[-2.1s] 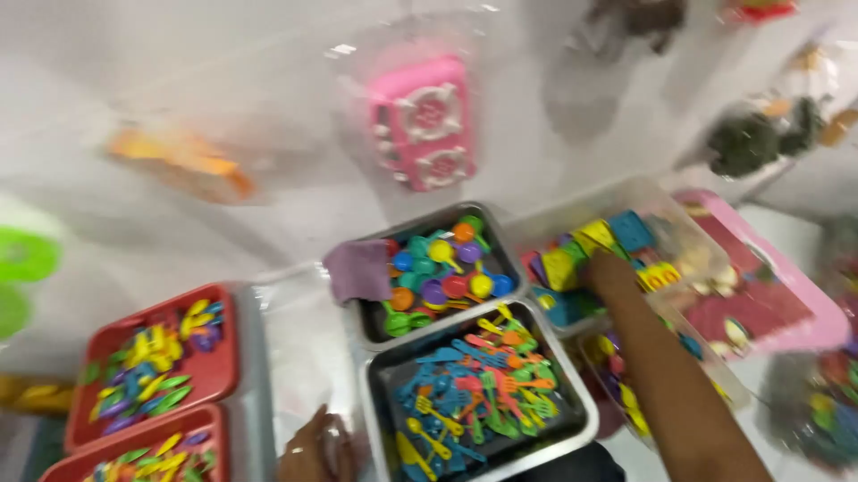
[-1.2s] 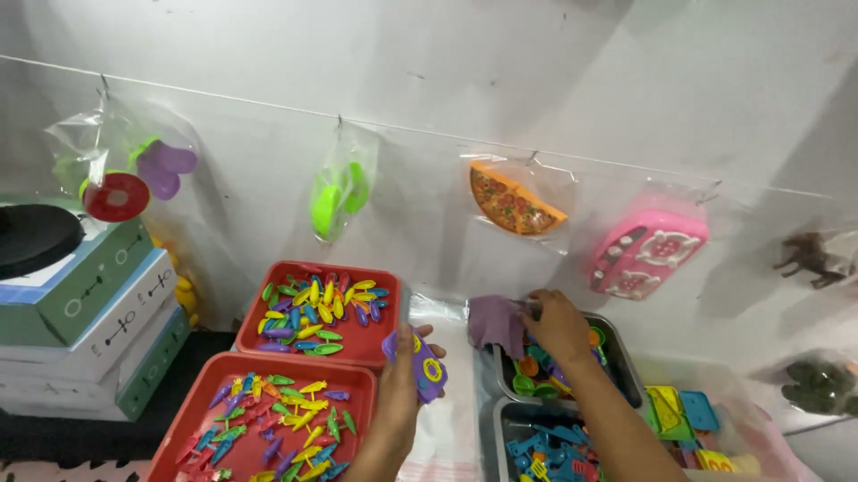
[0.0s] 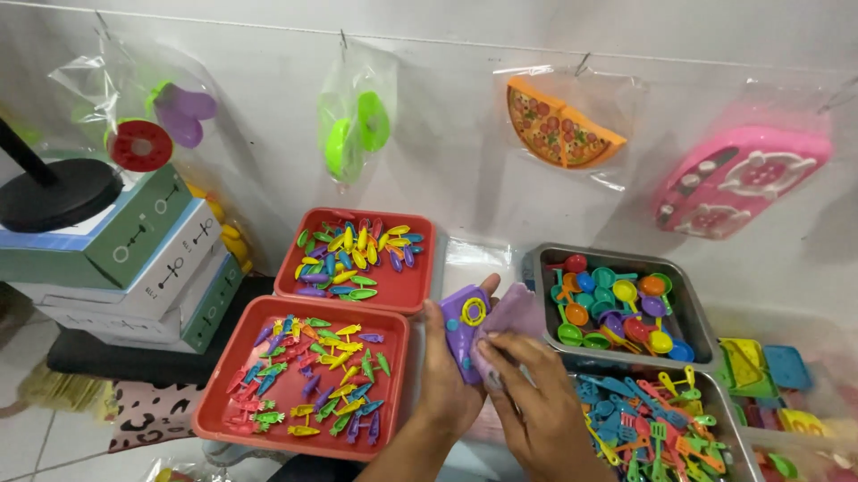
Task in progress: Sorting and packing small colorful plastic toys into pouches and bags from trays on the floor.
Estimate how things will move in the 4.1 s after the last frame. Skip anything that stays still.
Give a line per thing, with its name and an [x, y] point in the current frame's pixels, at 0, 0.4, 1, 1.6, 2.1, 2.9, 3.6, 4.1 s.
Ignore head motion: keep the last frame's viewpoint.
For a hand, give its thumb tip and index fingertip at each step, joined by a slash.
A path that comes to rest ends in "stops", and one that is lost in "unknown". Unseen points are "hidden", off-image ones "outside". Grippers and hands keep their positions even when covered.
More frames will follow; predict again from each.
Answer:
purple toy stove: [465, 331] [482, 342] [490, 346] [489, 349] [487, 345] [491, 350] [489, 346] [501, 351]
mauve wiping cloth: [513, 325] [516, 330] [512, 348] [510, 364] [512, 363] [517, 366] [512, 358] [515, 374]
left hand: [427, 306]/[497, 282] [449, 313]/[507, 293] [453, 319]/[517, 302] [445, 317]/[513, 316] [443, 314]/[516, 313] [447, 316]/[517, 309] [456, 316]/[517, 311] [461, 319]/[527, 315]
right hand: [486, 390]/[483, 346] [507, 378]/[502, 344] [508, 390]/[503, 355] [513, 400]/[502, 370] [510, 400]/[502, 372] [514, 393]/[514, 364] [505, 389]/[507, 374] [507, 390]/[511, 376]

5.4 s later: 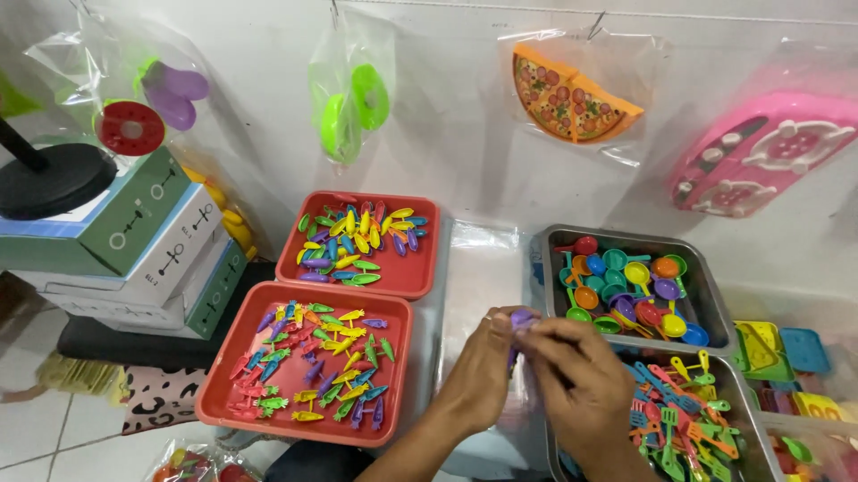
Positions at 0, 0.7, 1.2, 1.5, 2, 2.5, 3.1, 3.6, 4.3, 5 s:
purple toy stove: [517, 335] [528, 334] [507, 345] [490, 332] [510, 363] [495, 342] [493, 344] [455, 318] [507, 328] [528, 368]
mauve wiping cloth: [526, 351] [541, 389] [545, 342] [518, 326] [530, 323] [529, 330] [515, 338] [489, 368] [548, 396] [587, 431]
left hand: [491, 316]/[534, 325] [532, 334]/[541, 342] [513, 315]/[517, 306] [503, 305]/[498, 289] [497, 306]/[508, 314] [497, 298]/[505, 305] [479, 295]/[491, 301] [438, 279]/[453, 284] [511, 313]/[481, 284] [537, 379]/[537, 344]
right hand: [525, 360]/[519, 343] [545, 341]/[536, 325] [544, 342]/[553, 311] [515, 368]/[517, 348] [536, 366]/[527, 342] [533, 375]/[526, 350] [518, 373]/[512, 350] [491, 409]/[480, 393] [555, 340]/[551, 327] [558, 360]/[563, 346]

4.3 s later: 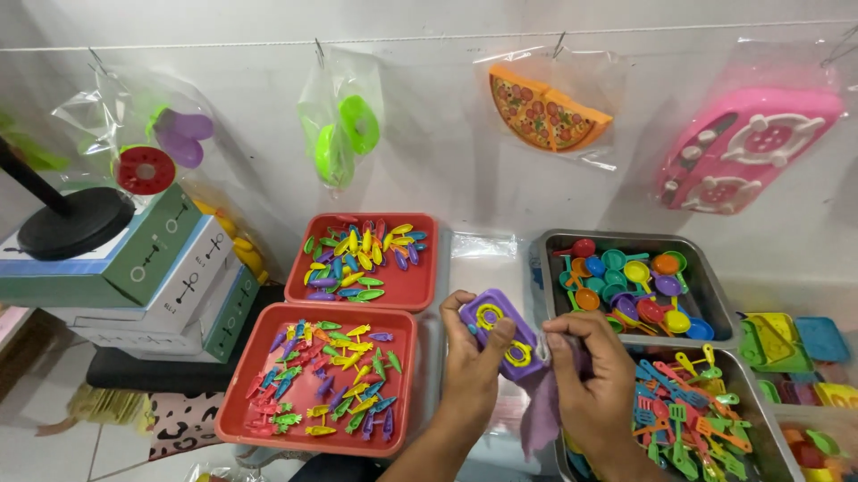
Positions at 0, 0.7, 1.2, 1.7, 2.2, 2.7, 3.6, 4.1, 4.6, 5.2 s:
purple toy stove: [503, 335] [524, 372] [509, 351] [504, 336] [494, 332] [494, 336] [469, 319] [468, 298] [502, 378] [474, 297]
mauve wiping cloth: [546, 399] [587, 432] [574, 413] [565, 343] [523, 317] [516, 314] [541, 340] [501, 321] [526, 311] [488, 344]
left hand: [505, 320]/[476, 294] [533, 382]/[532, 348] [524, 351]/[522, 342] [498, 312]/[503, 311] [489, 314]/[495, 313] [497, 318]/[496, 314] [464, 303]/[469, 300] [456, 303]/[480, 305] [475, 311]/[490, 311] [440, 300]/[450, 293]
right hand: [549, 343]/[545, 331] [555, 363]/[559, 349] [555, 351]/[563, 345] [572, 337]/[586, 298] [527, 360]/[532, 311] [524, 363]/[524, 308] [558, 341]/[559, 295] [493, 387]/[483, 342] [510, 370]/[498, 325] [491, 410]/[470, 370]

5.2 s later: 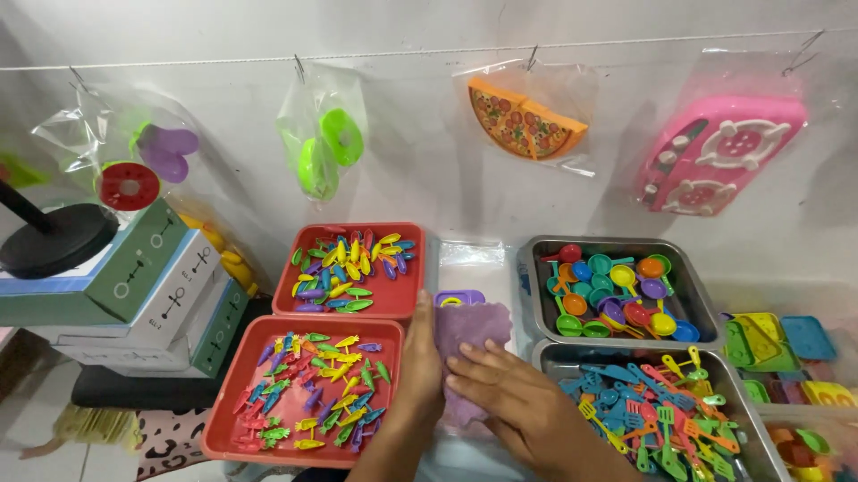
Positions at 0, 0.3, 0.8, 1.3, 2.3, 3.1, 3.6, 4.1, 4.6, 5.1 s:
purple toy stove: [460, 301] [461, 298] [473, 327] [458, 330] [496, 355] [493, 366] [479, 347] [487, 349] stops
mauve wiping cloth: [472, 348] [478, 341] [509, 341] [527, 333] [516, 330] [513, 330] [496, 348] [499, 342] stops
left hand: [425, 305]/[437, 298] [428, 310]/[449, 299] [439, 307]/[460, 295] [434, 304]/[463, 278] [470, 321]/[517, 306] [480, 326]/[515, 315] [447, 310]/[495, 295] [453, 312]/[504, 300] [451, 311]/[502, 298] [460, 315]/[507, 303]
right hand: [477, 414]/[454, 374] [478, 404]/[461, 367] [511, 365]/[501, 330] [577, 317]/[557, 301] [505, 367]/[494, 349] [510, 362]/[501, 337] [503, 376]/[496, 353] stops

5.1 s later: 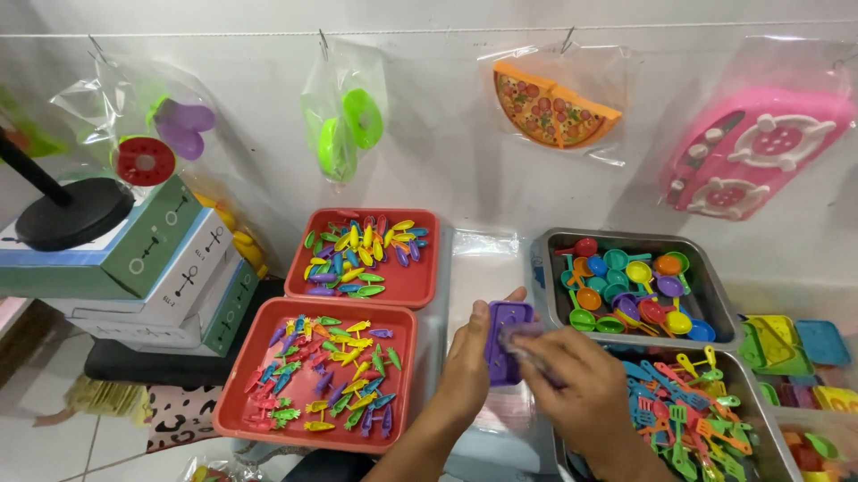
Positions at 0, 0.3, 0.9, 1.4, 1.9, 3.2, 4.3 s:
purple toy stove: [507, 343] [513, 345] [489, 332] [492, 331] [499, 335] [492, 330] [488, 325]
mauve wiping cloth: [521, 340] [526, 333] [507, 346] [504, 350] [519, 405] [505, 350] [503, 343]
left hand: [478, 306]/[525, 296] [492, 313]/[533, 302] [459, 299]/[503, 285] [463, 301]/[507, 285] [471, 307]/[514, 285] [459, 298]/[505, 284] [454, 290]/[501, 281]
right hand: [524, 366]/[515, 341] [531, 351]/[526, 328] [510, 367]/[501, 350] [505, 372]/[497, 358] [510, 367]/[500, 347] [507, 374]/[500, 361] [505, 358]/[499, 340]

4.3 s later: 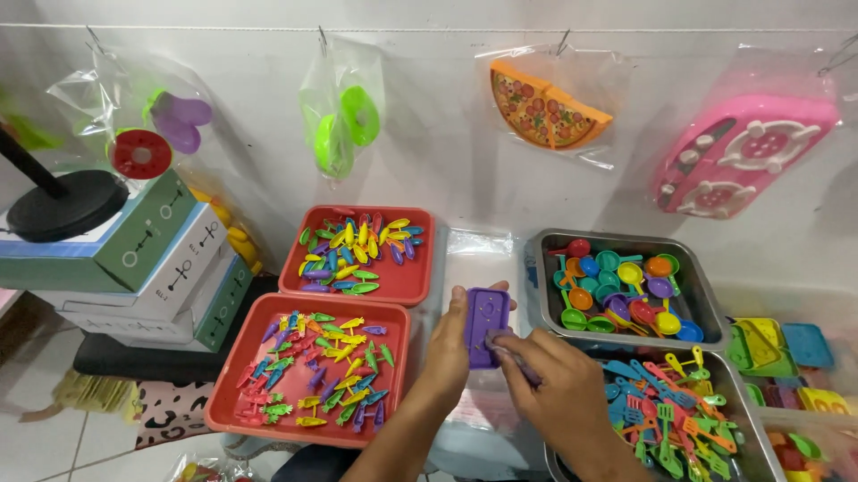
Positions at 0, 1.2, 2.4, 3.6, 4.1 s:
purple toy stove: [487, 327] [491, 335] [464, 345] stops
mauve wiping cloth: [501, 344] [544, 390] [479, 293] [444, 291] [495, 317]
small yellow toy cup: hidden hidden hidden [472, 305] [543, 301]
left hand: [455, 291]/[500, 283] [536, 374]/[531, 343] [459, 288]/[460, 276] [478, 321]/[472, 294] [479, 327]/[497, 299]
right hand: [504, 359]/[498, 341] [553, 343]/[544, 327] outside [477, 331]/[480, 288] [544, 317]/[537, 291]

